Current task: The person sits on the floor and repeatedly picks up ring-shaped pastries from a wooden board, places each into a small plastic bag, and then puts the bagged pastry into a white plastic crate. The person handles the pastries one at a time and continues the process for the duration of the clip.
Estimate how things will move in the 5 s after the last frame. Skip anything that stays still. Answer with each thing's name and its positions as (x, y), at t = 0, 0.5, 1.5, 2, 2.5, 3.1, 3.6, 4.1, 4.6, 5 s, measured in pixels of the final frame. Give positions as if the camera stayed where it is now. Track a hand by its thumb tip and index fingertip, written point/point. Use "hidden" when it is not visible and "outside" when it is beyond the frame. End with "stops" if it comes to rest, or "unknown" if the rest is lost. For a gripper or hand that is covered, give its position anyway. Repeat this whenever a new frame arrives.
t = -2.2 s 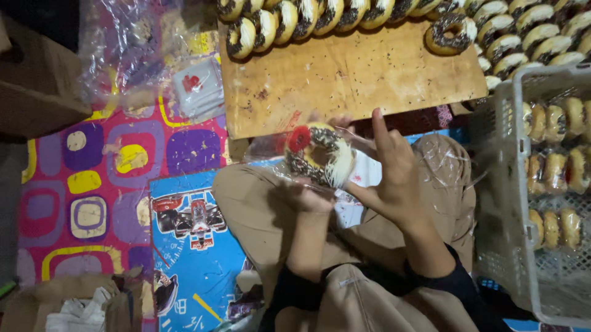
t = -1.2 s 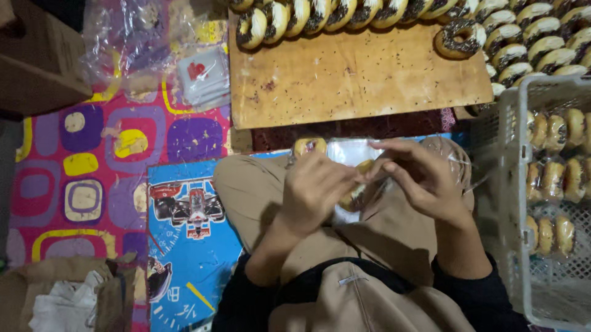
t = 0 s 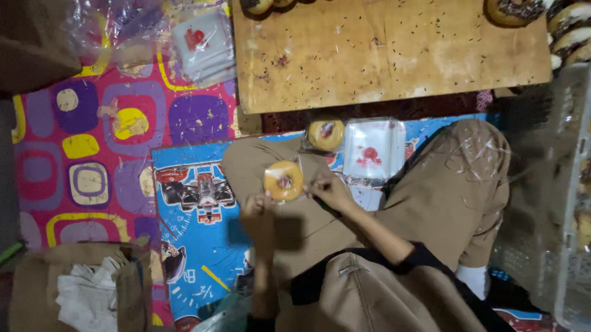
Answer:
ring pastry with chocolate sprinkles and cream: (284, 181) (328, 135) (320, 124) stops
ring pastry with chocolate sprinkles and cream: (515, 7) (515, 7) (515, 7) (515, 7) (515, 7) outside (430, 96) (388, 148) (362, 161) (342, 150)
small clear bag with red logo: (284, 181) (328, 135) (320, 124) stops
small clear bag with red logo: (372, 150) (372, 150) (407, 140) (454, 145) (480, 88) (325, 53) (362, 89) (369, 140) (360, 178) (341, 160)
left hand: (264, 189)/(261, 198) (314, 137)/(308, 131) (386, 142)/(360, 118) (372, 134)/(365, 112) (420, 145)/(410, 115) (289, 65)/(307, 53) (326, 92)/(335, 73) (327, 126)/(335, 96) (346, 169)/(368, 101) (346, 150)/(343, 106)
right hand: (307, 183)/(313, 188) (378, 138)/(378, 133) (397, 167)/(387, 156) (444, 180)/(431, 143) (423, 144)/(429, 116) (496, 19)/outside (398, 129)/(457, 63) (363, 165)/(437, 95) (365, 172)/(426, 111) (397, 159)/(424, 105)

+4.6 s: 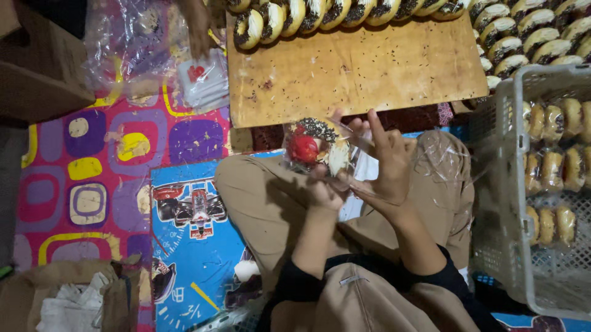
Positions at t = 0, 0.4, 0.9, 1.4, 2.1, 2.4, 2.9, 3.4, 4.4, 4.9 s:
ring pastry with chocolate sprinkles and cream: (305, 150) (305, 150) (305, 150) (305, 150) (305, 150) (305, 150) (334, 167) (372, 188) outside outside
ring pastry with chocolate sprinkles and cream: (320, 148) (311, 149) (364, 205) (347, 171) (275, 179) (272, 203) (304, 168) (358, 206) (576, 226) (576, 226)
small clear bag with red logo: (305, 150) (305, 150) (305, 150) (305, 150) (305, 150) (305, 150) (334, 167) (372, 188) outside outside
small clear bag with red logo: (310, 148) (305, 150) (364, 207) (346, 175) (276, 184) (273, 207) (304, 171) (350, 208) (576, 226) (576, 226)
stack of bagged ring pastries: (306, 158) (306, 158) (306, 158) (306, 158) (306, 158) (306, 158) (309, 172) (376, 167) outside outside
left hand: (314, 164)/(333, 115) (319, 157)/(317, 124) (347, 175)/(343, 166) (339, 188)/(339, 179) (244, 170)/(241, 172) (257, 209)/(256, 212) (302, 149)/(303, 151) (371, 186)/(376, 168) (331, 167)/(350, 171) (320, 172)/(340, 178)
right hand: (335, 174)/(373, 117) (358, 159)/(374, 113) (368, 179)/(360, 143) (362, 184)/(364, 179) (292, 153)/(298, 162) (293, 202)/(303, 202) (301, 164)/(321, 155) (381, 204)/(406, 161) outside/(554, 237) outside

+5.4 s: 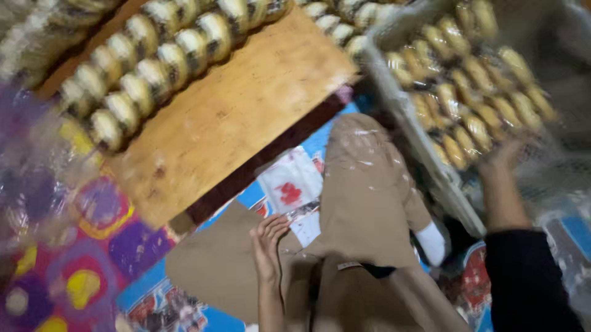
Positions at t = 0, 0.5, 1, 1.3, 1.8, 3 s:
ring pastry with chocolate sprinkles and cream: (107, 130) (107, 130) (107, 130) (107, 130) (107, 130) (180, 234)
small clear bag with red logo: (290, 184) (290, 184) (290, 184) (288, 186) (268, 186) (138, 253)
left hand: (254, 231)/(277, 217) (280, 204)/(257, 199) (287, 206)/(272, 202) (287, 206)/(273, 202) (293, 209)/(287, 193) (122, 258)/(122, 234)
right hand: (530, 119)/(501, 103) (281, 192)/(274, 182) (281, 184)/(278, 170) (285, 173)/(285, 167) (292, 206)/(285, 195) (171, 264)/(133, 217)

